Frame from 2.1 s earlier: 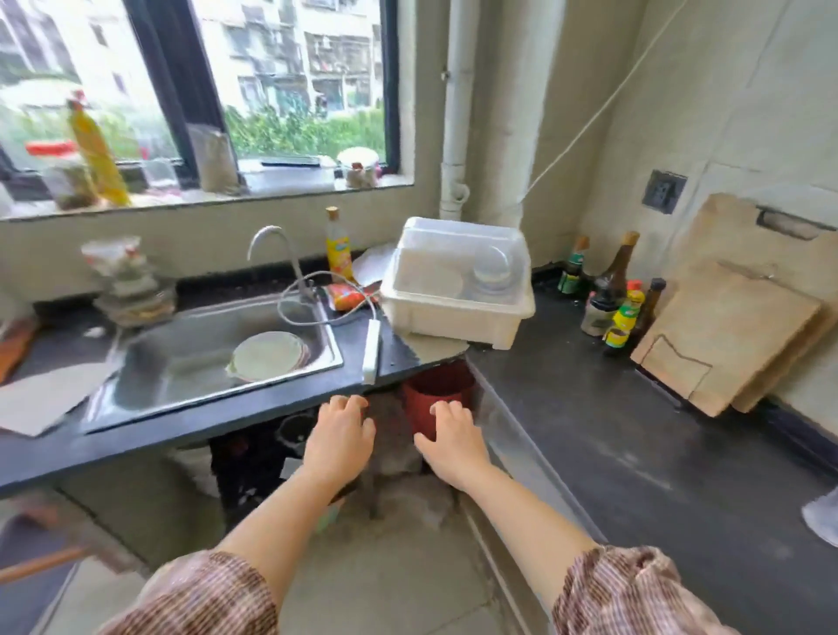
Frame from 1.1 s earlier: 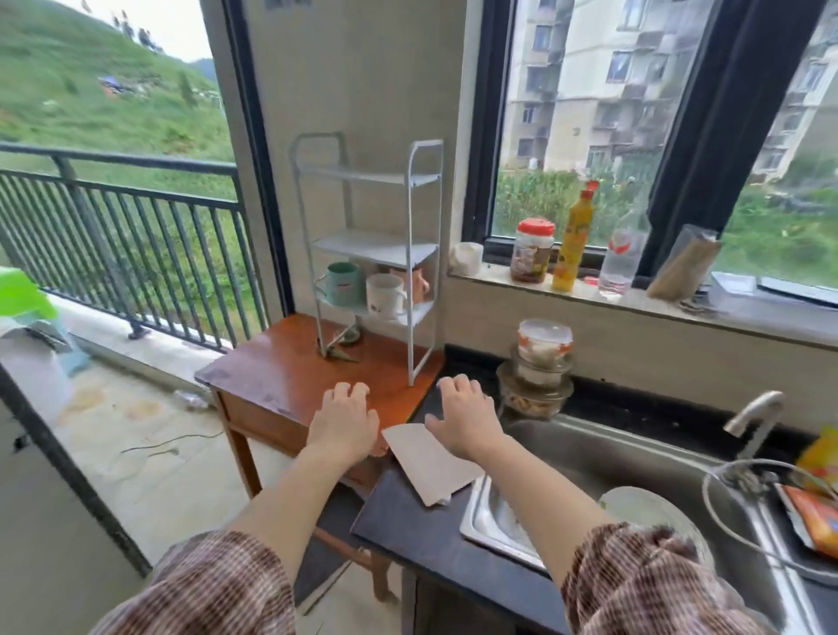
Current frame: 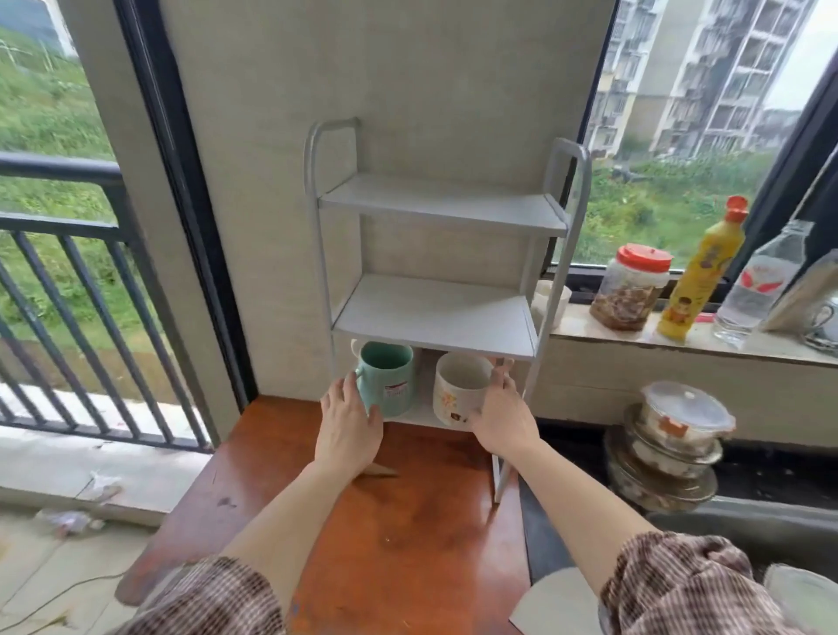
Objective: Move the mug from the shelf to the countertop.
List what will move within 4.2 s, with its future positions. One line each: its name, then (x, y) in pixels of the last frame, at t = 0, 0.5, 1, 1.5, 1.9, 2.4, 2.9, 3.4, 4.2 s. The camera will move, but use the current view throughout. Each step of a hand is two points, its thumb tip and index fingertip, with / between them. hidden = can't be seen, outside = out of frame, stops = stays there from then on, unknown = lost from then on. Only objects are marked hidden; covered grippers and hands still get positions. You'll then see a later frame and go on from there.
mint green mug: (386, 377) (389, 384) (395, 384) (405, 410) (509, 527) outside hidden hidden hidden
cream mug with cartoon print: (462, 388) (461, 393) (463, 399) (473, 416) (589, 531) outside hidden hidden hidden
left hand: (373, 402)/(353, 368) (367, 383)/(370, 400) (379, 386)/(387, 400) (389, 412)/(398, 428) (489, 526)/(494, 551) outside unknown
right hand: (476, 409)/(499, 363) (486, 402)/(496, 414) (481, 412)/(479, 436) (491, 430)/(489, 461) (626, 556)/(626, 598) outside unknown

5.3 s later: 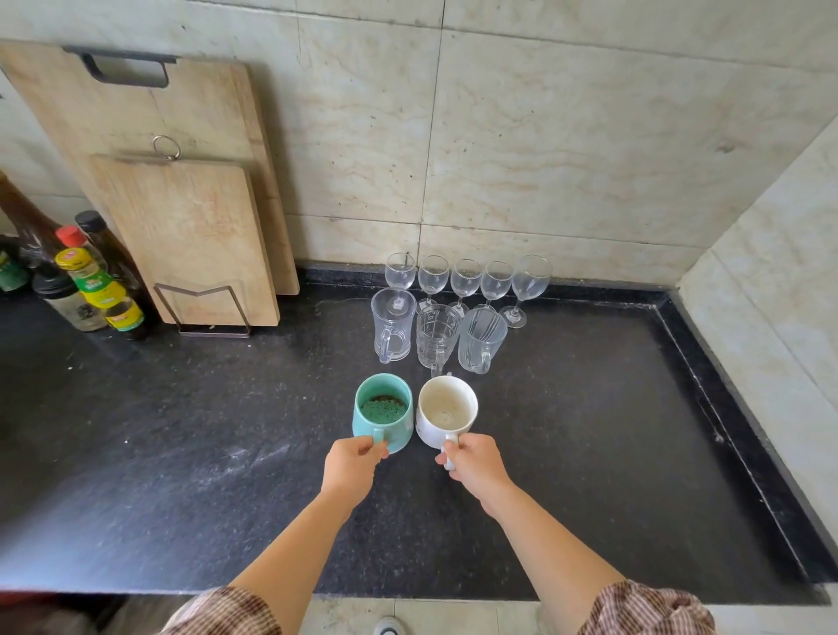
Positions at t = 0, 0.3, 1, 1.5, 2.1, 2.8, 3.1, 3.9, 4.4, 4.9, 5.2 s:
left hand: (380, 441)/(388, 455) (377, 436)/(375, 456) (285, 462)/(293, 450) outside unknown
right hand: (448, 439)/(439, 448) (447, 439)/(439, 450) (378, 438)/(384, 443) outside unknown

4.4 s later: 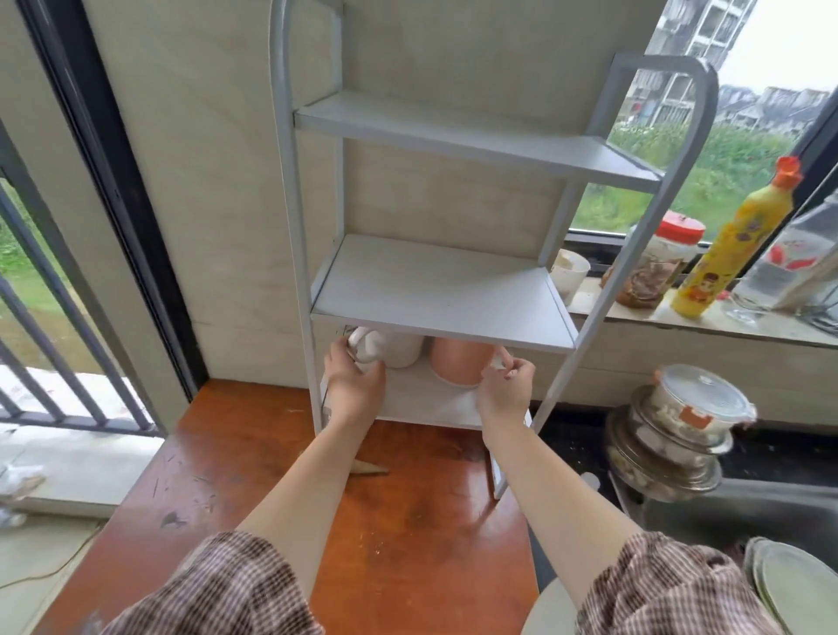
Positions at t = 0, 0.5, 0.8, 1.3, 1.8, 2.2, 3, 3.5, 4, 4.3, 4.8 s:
white mug: (394, 348) (387, 360) (387, 366) (425, 426) outside outside hidden hidden hidden hidden hidden
salmon pink mug: (462, 360) (466, 372) (469, 382) (508, 461) outside outside hidden hidden hidden hidden hidden
left hand: (376, 357)/(361, 343) (398, 363)/(400, 386) (388, 377)/(398, 398) (425, 436)/(444, 470) outside outside unknown
right hand: (495, 370)/(500, 363) (478, 368)/(466, 393) (484, 383)/(471, 410) (552, 470)/(544, 500) outside unknown

